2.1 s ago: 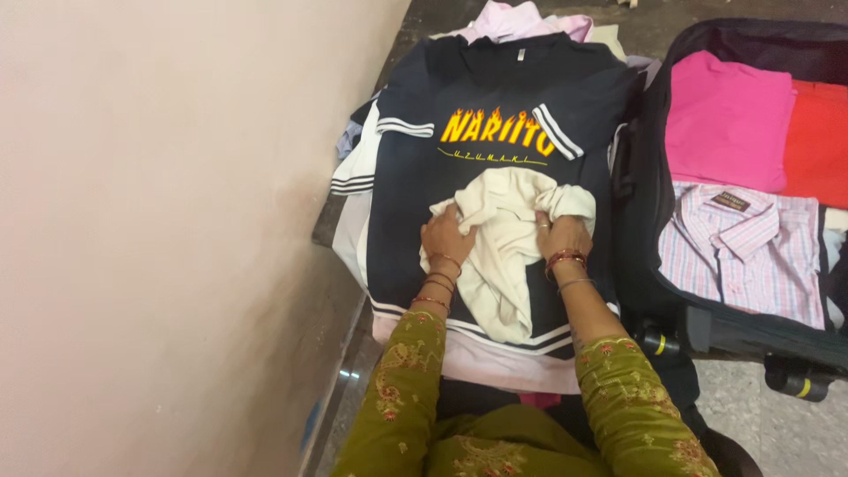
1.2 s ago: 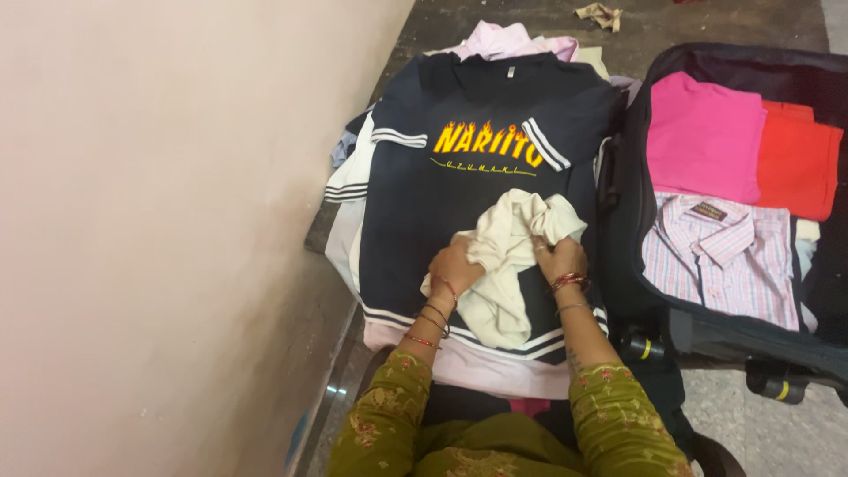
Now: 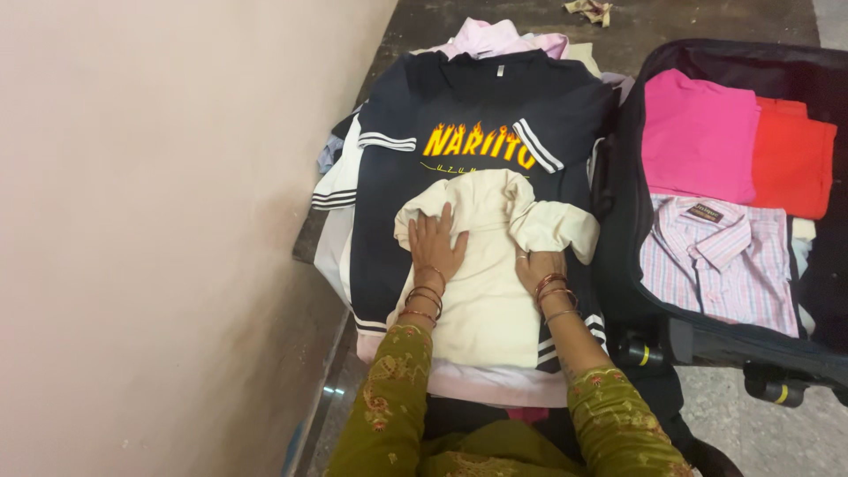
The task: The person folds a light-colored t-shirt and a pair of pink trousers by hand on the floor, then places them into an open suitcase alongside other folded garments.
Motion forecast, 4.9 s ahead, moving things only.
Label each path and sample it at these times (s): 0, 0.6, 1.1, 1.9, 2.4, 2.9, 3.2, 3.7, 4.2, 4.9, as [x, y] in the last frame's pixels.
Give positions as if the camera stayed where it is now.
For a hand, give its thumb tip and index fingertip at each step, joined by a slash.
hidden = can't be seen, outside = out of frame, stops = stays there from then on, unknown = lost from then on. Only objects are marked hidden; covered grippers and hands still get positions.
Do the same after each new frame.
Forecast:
cream t-shirt: [486, 268] [487, 267] [486, 271] [491, 252] [490, 256] [492, 256] [491, 256] [488, 254] [488, 253] [481, 249]
left hand: [466, 236]/[446, 206] [448, 234]/[443, 208] [448, 232]/[438, 241] [479, 215]/[455, 183] [483, 245]/[454, 215] [484, 285]/[454, 251] [478, 288]/[456, 256] unknown
right hand: [518, 245]/[522, 232] [525, 248]/[528, 238] [533, 252]/[532, 236] [508, 222]/[523, 191] [501, 247]/[517, 212] [511, 286]/[551, 250] [518, 295]/[561, 272] [529, 301]/[541, 289] [522, 287]/[520, 272] [496, 285]/[501, 269]

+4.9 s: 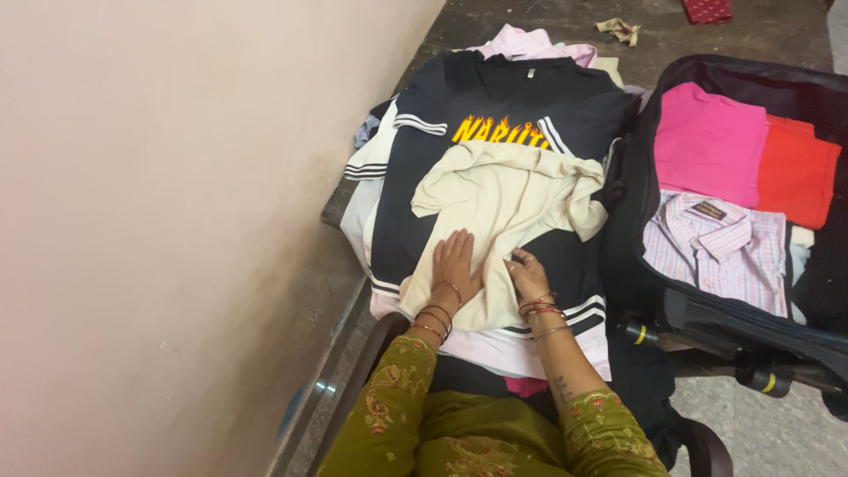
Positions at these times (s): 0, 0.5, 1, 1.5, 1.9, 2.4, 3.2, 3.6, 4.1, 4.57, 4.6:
cream t-shirt: [493, 227] [506, 232] [503, 232] [501, 241] [497, 243] [491, 236] [489, 244] [491, 235] [498, 228] stops
left hand: [482, 267]/[469, 234] [486, 260]/[468, 232] [490, 252]/[456, 220] [447, 201]/[419, 156] [449, 186]/[451, 186] [463, 171]/[473, 148] [462, 170]/[457, 147] [458, 152]/[464, 139] [497, 170]/[479, 134] [471, 156]/[460, 146] [471, 156]/[461, 150]
right hand: [504, 261]/[509, 250] [572, 260]/[573, 247] [510, 259]/[526, 229] [515, 271]/[526, 243] [516, 272]/[526, 245] [514, 265]/[524, 239] [537, 202]/[545, 177] [569, 173]/[573, 161] [541, 171]/[563, 145] [544, 164]/[584, 145] [545, 162]/[585, 144]

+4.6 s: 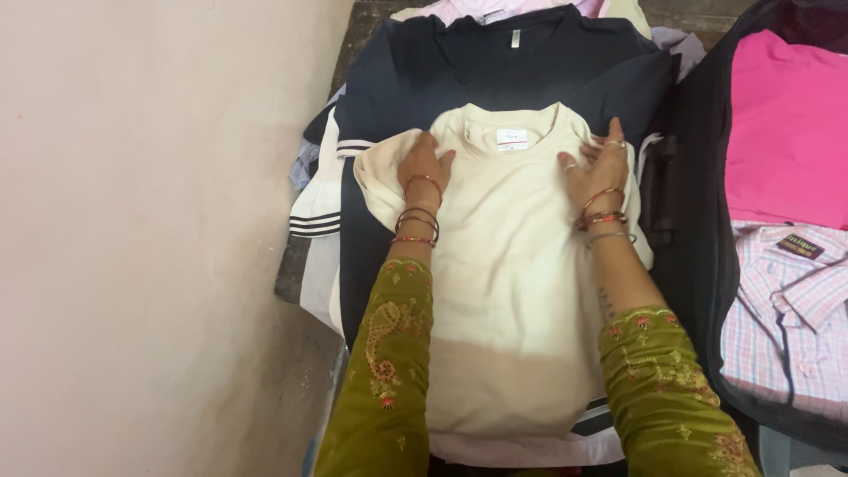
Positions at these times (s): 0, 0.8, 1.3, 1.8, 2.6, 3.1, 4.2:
cream t-shirt: [507, 265] [507, 212] [507, 199] [503, 210] [518, 208] [512, 204] [501, 207]
left hand: [452, 153]/[437, 145] [484, 96]/[445, 56] [521, 245]/[479, 172] [529, 268]/[486, 196] [531, 264]/[487, 195] [526, 261]/[467, 186] [294, 61]/[282, 58]
right hand: [560, 157]/[616, 117] [577, 73]/[628, 14] [544, 139]/[564, 109] [624, 133]/[630, 136] [629, 67]/[688, 9] [513, 184]/[546, 150] [506, 201]/[539, 160]

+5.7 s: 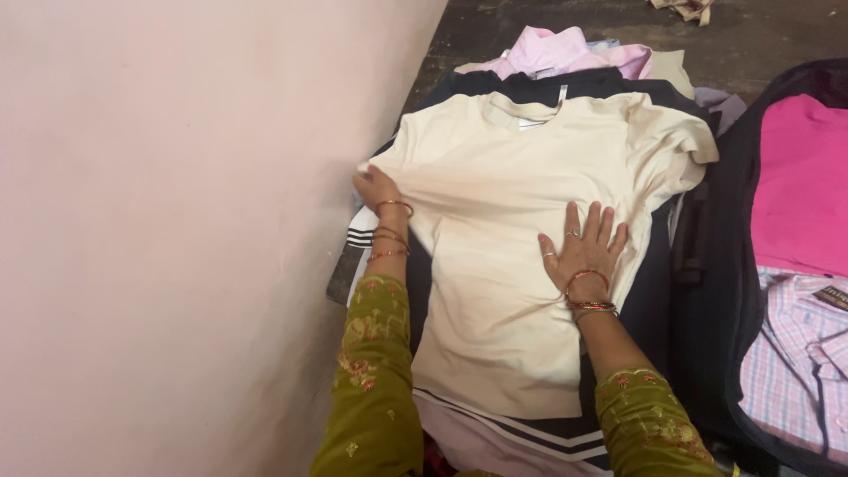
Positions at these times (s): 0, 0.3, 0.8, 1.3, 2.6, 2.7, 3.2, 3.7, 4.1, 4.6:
cream t-shirt: [525, 242] [524, 243] [520, 243] [537, 246] [532, 229] [530, 230] [539, 218] [525, 223] [529, 226] [523, 229]
left hand: [392, 160]/[366, 172] [514, 221]/[481, 174] [532, 243]/[496, 198] [538, 242]/[500, 194] [537, 234]/[496, 190] [535, 234]/[495, 188] [534, 223]/[496, 181] [426, 190]/[390, 174] [460, 268]/[434, 257] [412, 263]/[424, 260]
right hand: [543, 238]/[575, 204] [543, 235]/[575, 200] [641, 133]/[675, 116] [657, 96]/[678, 66] [612, 133]/[654, 101] [605, 134]/[651, 104] [544, 258]/[585, 217] [541, 262]/[584, 220] [539, 273]/[579, 226] [580, 335]/[597, 303]

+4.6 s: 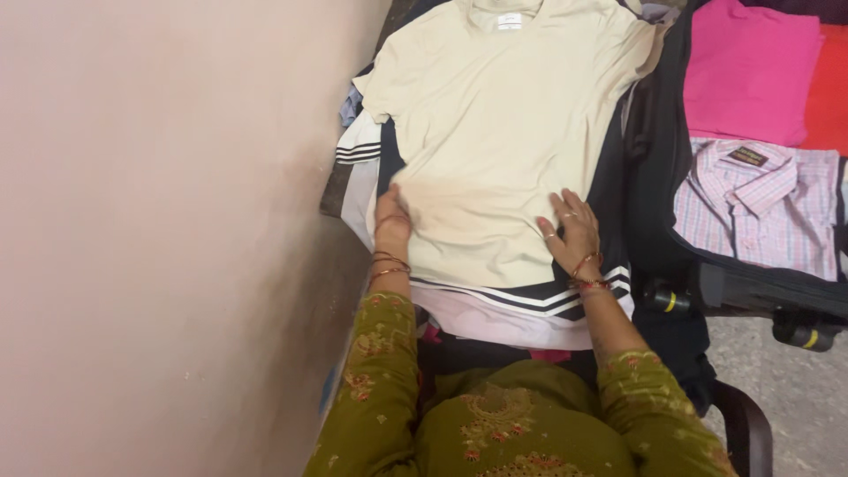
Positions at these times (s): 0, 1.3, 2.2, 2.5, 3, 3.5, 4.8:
cream t-shirt: [493, 139] [498, 142] [510, 149] [506, 155] [502, 150] [499, 148] [494, 143]
left hand: [397, 181]/[408, 180] [428, 213]/[425, 214] [406, 188]/[403, 195] [411, 153]/[409, 166] [417, 117]/[407, 108] [505, 184]/[475, 143] [491, 273]/[497, 271]
right hand: [540, 222]/[554, 196] [591, 241]/[598, 239] [552, 205]/[575, 167] [543, 209]/[576, 175] [538, 213]/[573, 173] [537, 210]/[576, 170] [518, 284]/[523, 279]

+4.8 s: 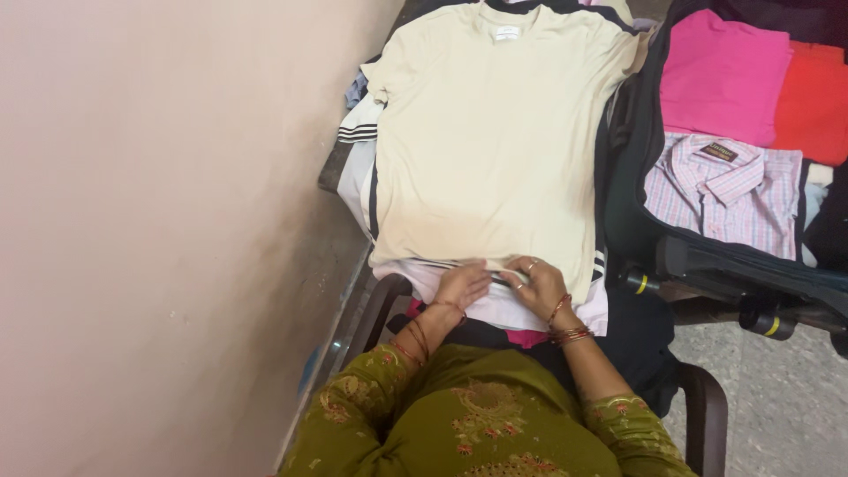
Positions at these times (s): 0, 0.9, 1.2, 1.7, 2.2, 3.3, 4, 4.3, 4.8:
cream t-shirt: [490, 140] [486, 153] [484, 150] [486, 155] [480, 162] [483, 154] [488, 159] stops
left hand: [478, 266]/[484, 266] [495, 221]/[462, 178] [521, 244]/[495, 193] [505, 209]/[465, 164] [505, 209]/[464, 163] [500, 204]/[465, 166] [414, 152]/[383, 132] [442, 129]/[427, 103] [429, 90]/[415, 72]
right hand: [504, 275]/[509, 270] [525, 230]/[545, 208] [528, 245]/[561, 215] [525, 201]/[554, 173] [535, 126]/[579, 103] [522, 200]/[562, 173] [516, 214]/[559, 198] [526, 206]/[559, 200] [531, 199]/[558, 190]

